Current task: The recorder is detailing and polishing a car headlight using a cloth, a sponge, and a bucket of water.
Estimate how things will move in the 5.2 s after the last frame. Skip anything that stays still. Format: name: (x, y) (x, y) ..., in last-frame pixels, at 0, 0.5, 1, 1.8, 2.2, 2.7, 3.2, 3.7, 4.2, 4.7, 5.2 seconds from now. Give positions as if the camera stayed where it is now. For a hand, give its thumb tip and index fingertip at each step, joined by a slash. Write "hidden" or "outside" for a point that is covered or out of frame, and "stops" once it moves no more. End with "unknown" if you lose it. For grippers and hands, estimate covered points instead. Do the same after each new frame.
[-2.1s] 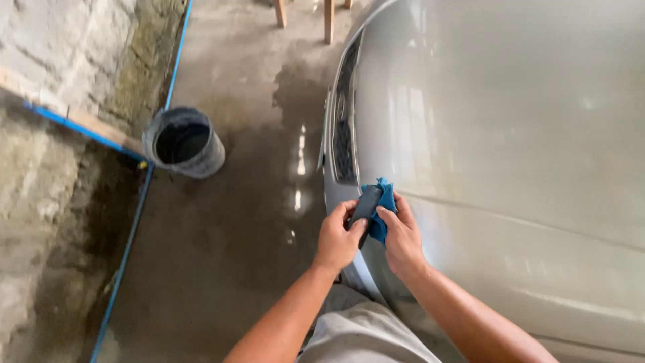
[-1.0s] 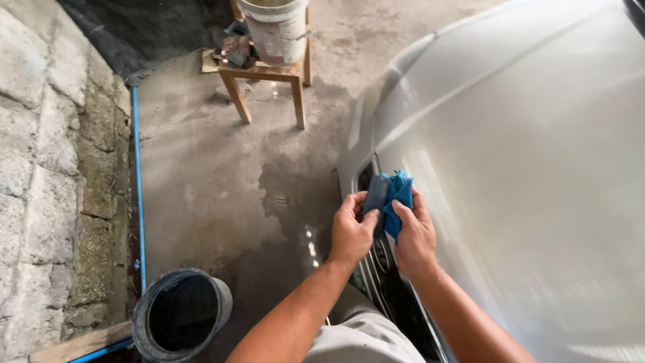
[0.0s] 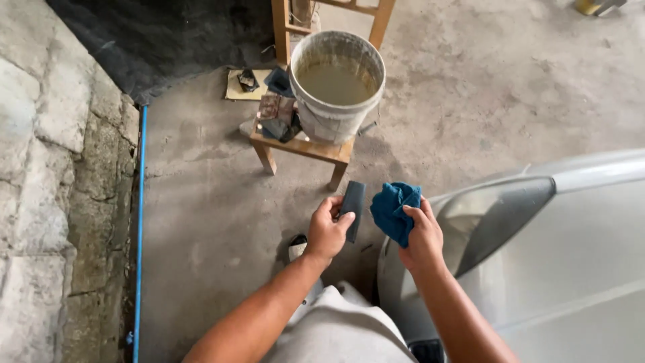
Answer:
blue cloth: (394, 210) (339, 80) (328, 56) (336, 107) (364, 16) (334, 58) (340, 35) outside (328, 92) (348, 14) (336, 53)
dark gray sanding sponge: (352, 209) (315, 118) (351, 83) (361, 110) (360, 100) (358, 86) (357, 73) (359, 32) (365, 97) (349, 83) (342, 47)
left hand: (352, 214)/(348, 200) (316, 121)/(312, 113) (352, 91)/(344, 80) (336, 111)/(338, 112) (361, 35)/(360, 36) (335, 68)/(331, 68) (344, 44)/(341, 46) outside (321, 111)/(323, 111) (346, 25)/(343, 26) (332, 51)/(337, 59)
right hand: (409, 204)/(409, 185) (376, 74)/(377, 69) (352, 81)/(347, 85) (361, 105)/(360, 107) (354, 66)/(353, 60) (360, 82)/(357, 80) (358, 72)/(358, 65) (361, 36)/(358, 30) (366, 96)/(366, 95) (349, 81)/(346, 68) (344, 47)/(340, 40)

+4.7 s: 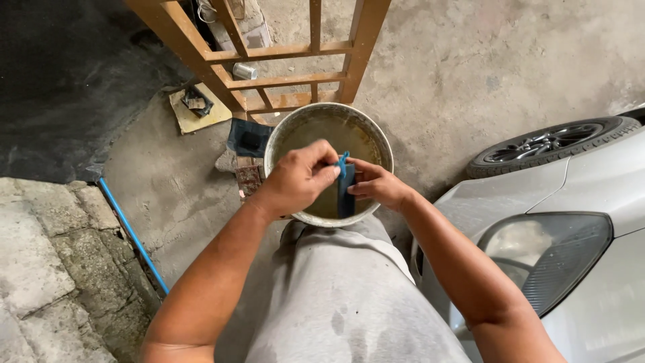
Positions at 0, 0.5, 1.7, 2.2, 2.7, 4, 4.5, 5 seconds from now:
blue cloth: (344, 182) (322, 154) (308, 165) (342, 166) (328, 142) (344, 162) (451, 207) (602, 349)
dark gray sanding sponge: (352, 188) (336, 175) (376, 180) (359, 175) (343, 178) (359, 163) (454, 212) (590, 350)
left hand: (338, 171)/(333, 168) (314, 146)/(321, 141) (311, 189)/(308, 182) (335, 178)/(339, 170) (346, 141)/(329, 134) (334, 141)/(353, 139) (448, 196)/(457, 192) (594, 332)/(593, 325)
right hand: (352, 188)/(340, 163) (339, 175)/(329, 163) (378, 177)/(378, 162) (358, 170)/(360, 157) (339, 162)/(334, 144) (366, 159)/(366, 149) (454, 215)/(460, 205) (591, 356)/(597, 345)

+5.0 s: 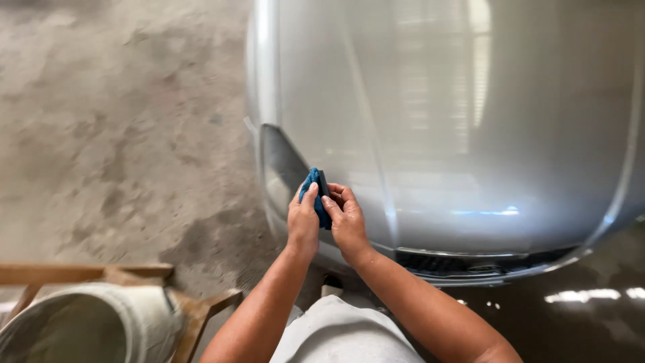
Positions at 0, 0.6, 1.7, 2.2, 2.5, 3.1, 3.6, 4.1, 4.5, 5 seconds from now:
blue cloth: (312, 192) (450, 186) outside outside (644, 195) outside outside outside outside outside
dark gray sanding sponge: (324, 195) (467, 192) outside outside outside outside outside outside outside outside
left hand: (311, 185)/(318, 177) (457, 188)/(455, 184) outside outside (632, 214)/(642, 205) outside outside (644, 210)/(638, 201) (637, 184)/(630, 175) (642, 171)/(639, 165)
right hand: (326, 198)/(324, 187) (468, 199)/(467, 191) outside outside outside outside outside outside outside outside

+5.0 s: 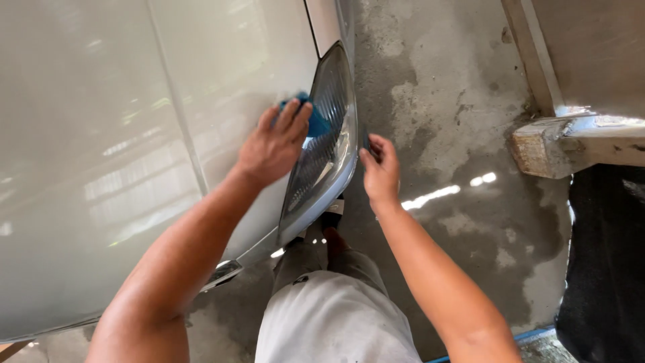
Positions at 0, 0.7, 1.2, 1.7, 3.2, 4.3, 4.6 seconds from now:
blue cloth: (310, 117) (295, 71) stops
dark gray sanding sponge: (368, 146) (319, 140) (317, 149) (318, 133) (329, 69) (351, 75) (335, 141)
left hand: (296, 142)/(300, 128) (289, 103)/(289, 72) (290, 105)/(291, 73) (290, 103)/(290, 71) stops
right hand: (363, 151)/(369, 137) (314, 162)/(319, 143) (310, 169)/(311, 144) (315, 161)/(310, 130) (327, 101)/(324, 69) (354, 94)/(348, 69) (334, 156)/(337, 133)

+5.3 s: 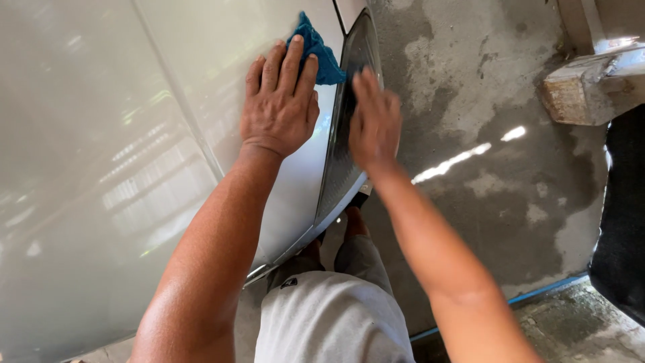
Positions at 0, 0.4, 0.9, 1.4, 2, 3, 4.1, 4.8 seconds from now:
dark gray sanding sponge: (357, 81) (363, 107) (357, 130) (385, 82) (387, 91) (381, 72) (344, 148) (343, 153)
right hand: (363, 110)/(358, 78) (366, 132)/(363, 102) (357, 154)/(354, 125) (388, 100)/(390, 70) (392, 105)/(390, 77) (389, 82)/(383, 56) (343, 177)/(343, 148) (343, 178)/(337, 150)

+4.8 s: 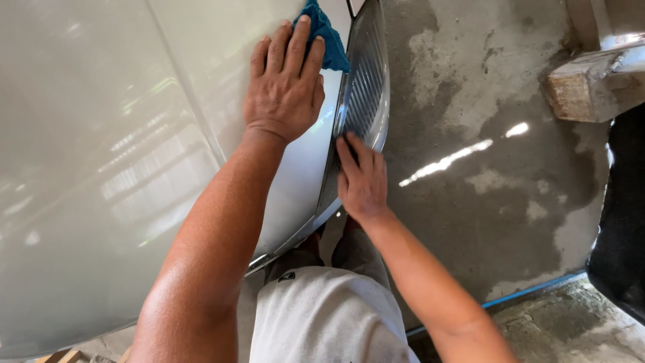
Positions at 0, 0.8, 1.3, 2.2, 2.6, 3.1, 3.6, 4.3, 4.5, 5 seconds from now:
blue cloth: (324, 40) (328, 42) (329, 43) (329, 40) (327, 40) (331, 37) (385, 111) (360, 167) (364, 137) (299, 156)
dark gray sanding sponge: (346, 142) (368, 49) (377, 78) (373, 120) (376, 24) (377, 166) (424, 174) (442, 179) (426, 170) (355, 141)
left hand: (318, 78)/(317, 39) (320, 78)/(320, 39) (320, 78)/(320, 39) (321, 77)/(320, 38) (320, 79)/(320, 38) (338, 85)/(330, 39) (375, 149)/(379, 111) (348, 202)/(350, 183) (357, 175)/(358, 145) (284, 186)/(291, 157)
right hand: (346, 168)/(340, 139) (367, 82)/(362, 42) (378, 102)/(372, 68) (369, 144)/(369, 113) (378, 59)/(375, 20) (380, 172)/(376, 146) (423, 170)/(421, 145) (444, 176)/(442, 153) (429, 165)/(428, 142) (349, 162)/(350, 138)

